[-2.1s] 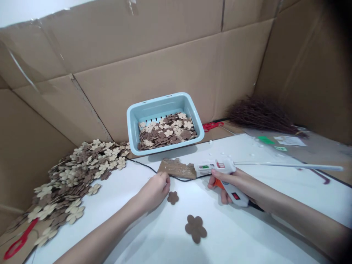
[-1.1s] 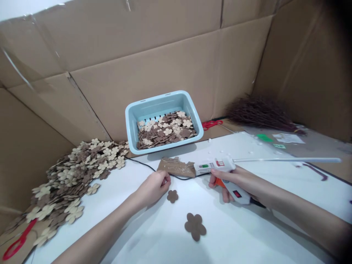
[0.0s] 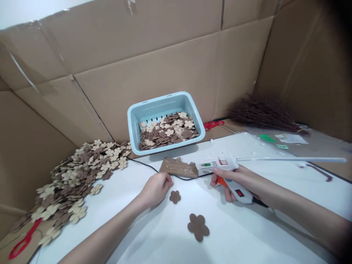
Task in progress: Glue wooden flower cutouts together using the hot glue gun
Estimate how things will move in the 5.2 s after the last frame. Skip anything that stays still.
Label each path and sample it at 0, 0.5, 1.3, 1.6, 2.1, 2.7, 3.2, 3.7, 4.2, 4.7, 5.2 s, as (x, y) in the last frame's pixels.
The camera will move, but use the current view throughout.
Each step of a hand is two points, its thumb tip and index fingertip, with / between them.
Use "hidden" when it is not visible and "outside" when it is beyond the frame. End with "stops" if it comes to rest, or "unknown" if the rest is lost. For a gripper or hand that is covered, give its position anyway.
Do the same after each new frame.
left hand: (170, 182)/(170, 185) (169, 183)/(173, 182) (170, 180)/(172, 185) (169, 179)/(170, 185) (170, 182)/(172, 184) (169, 180)/(170, 186) (171, 179)/(171, 185) (170, 181)/(171, 186) (171, 184)/(174, 183) (167, 161)/(172, 158) (180, 206)/(189, 200)

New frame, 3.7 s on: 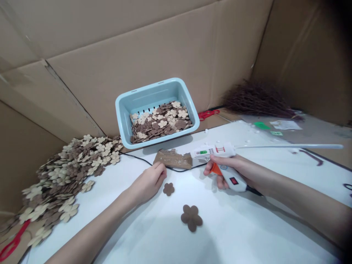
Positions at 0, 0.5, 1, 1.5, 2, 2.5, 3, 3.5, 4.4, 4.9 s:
large brown flower cutout: (191, 218) (191, 218) (191, 218) (191, 218) (175, 202) (162, 188) (155, 205) stops
torn cardboard scrap: (173, 159) (173, 159) (173, 159) (173, 159) (173, 159) (173, 159) (173, 161) (166, 174) (163, 176) (163, 176)
left hand: (163, 174)/(164, 179) (164, 177)/(167, 176) (160, 154)/(165, 151) (172, 199)/(181, 193) (172, 188)/(178, 186) (161, 186)/(167, 183) (160, 165)/(161, 165) (155, 185)/(157, 186) (158, 210)/(162, 208) (155, 203)/(157, 207)
right hand: (207, 157)/(207, 171) (206, 157)/(207, 172) (206, 157)/(207, 171) (206, 157)/(206, 172) (205, 158)/(206, 172) (205, 158)/(204, 173) (205, 157)/(205, 172) (207, 159)/(205, 177) (211, 157)/(211, 178) (214, 151)/(214, 174)

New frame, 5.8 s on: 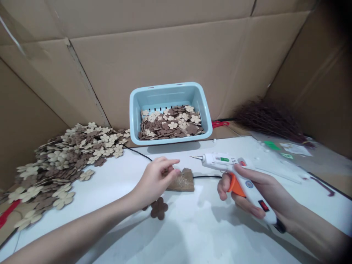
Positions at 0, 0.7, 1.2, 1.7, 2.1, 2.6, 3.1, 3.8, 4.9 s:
white hot glue gun: (242, 174) (235, 175) (236, 174) (235, 179) (236, 180) (235, 180) (234, 180) (232, 182) (235, 180)
large brown flower cutout: (159, 208) (159, 208) (159, 208) (159, 208) (159, 208) (159, 208) (159, 208) (159, 208) (161, 195)
left hand: (177, 170)/(182, 164) (147, 172)/(147, 176) (151, 177)/(158, 176) (186, 162)/(178, 163) (184, 159)/(183, 162) (182, 160)/(183, 163) (183, 155)/(181, 159) (141, 176)/(144, 178) (163, 197)/(160, 188)
right hand: (228, 165)/(224, 190) (219, 169)/(214, 188) (218, 169)/(216, 189) (216, 174)/(216, 193) (215, 174)/(219, 194) (215, 175)/(219, 194) (215, 173)/(218, 194) (214, 174)/(215, 196) (216, 176)/(215, 195)

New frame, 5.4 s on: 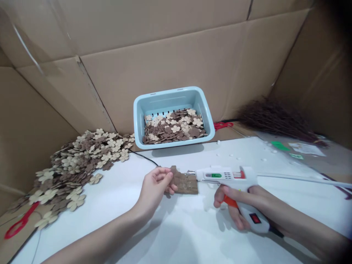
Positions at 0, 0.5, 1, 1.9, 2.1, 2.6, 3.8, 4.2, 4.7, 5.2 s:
white hot glue gun: (239, 186) (235, 191) (234, 191) (235, 194) (235, 194) (236, 193) (235, 194) (235, 196) (241, 191) (235, 184)
large brown flower cutout: (177, 178) (182, 183) (181, 183) (181, 183) (181, 183) (181, 182) (182, 185) (181, 185) (176, 192) (178, 210)
left hand: (174, 172)/(172, 173) (178, 175)/(179, 177) (176, 175)/(178, 177) (178, 174)/(177, 178) (177, 174)/(177, 178) (176, 175)/(177, 178) (177, 177)/(179, 179) (178, 176)/(178, 179) (174, 186)/(175, 189) (148, 207)/(154, 204)
right hand: (216, 184)/(217, 205) (213, 188)/(215, 210) (213, 189)/(215, 210) (213, 193)/(215, 213) (212, 193)/(215, 213) (212, 192)/(215, 212) (212, 194)/(215, 214) (212, 196)/(216, 216) (218, 188)/(221, 213) (214, 180)/(215, 201)

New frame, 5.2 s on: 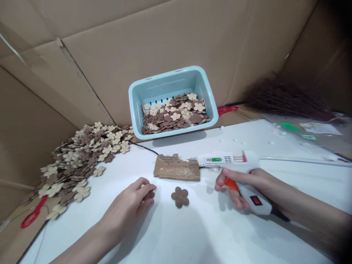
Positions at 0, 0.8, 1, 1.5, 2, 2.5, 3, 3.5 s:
white hot glue gun: (240, 169) (240, 170) (240, 169) (240, 170) (240, 170) (241, 169) (242, 167) (246, 164)
large brown flower cutout: (180, 197) (180, 197) (180, 197) (181, 198) (180, 198) (180, 198) (179, 201) (173, 200)
small brown flower cutout: (150, 195) (177, 195) (180, 196) (180, 197) (178, 196) (178, 196) hidden hidden
left hand: (151, 196)/(156, 193) (180, 192)/(176, 192) (183, 191)/(179, 192) (184, 190)/(178, 193) (180, 189)/(180, 193) (179, 193)/(180, 199) (173, 199)/(183, 199) (168, 196)/(178, 201)
right hand: (218, 167)/(219, 187) (218, 166)/(219, 186) (218, 166)/(219, 186) (217, 167)/(220, 186) (218, 167)/(219, 186) (218, 166)/(219, 187) (218, 165)/(218, 185) (223, 159)/(222, 180)

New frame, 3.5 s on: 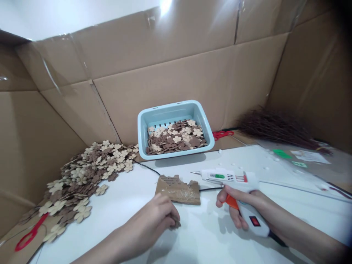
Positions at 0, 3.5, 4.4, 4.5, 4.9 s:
white hot glue gun: (241, 188) (234, 193) stops
right hand: (220, 182)/(221, 203) (212, 188)/(216, 210) stops

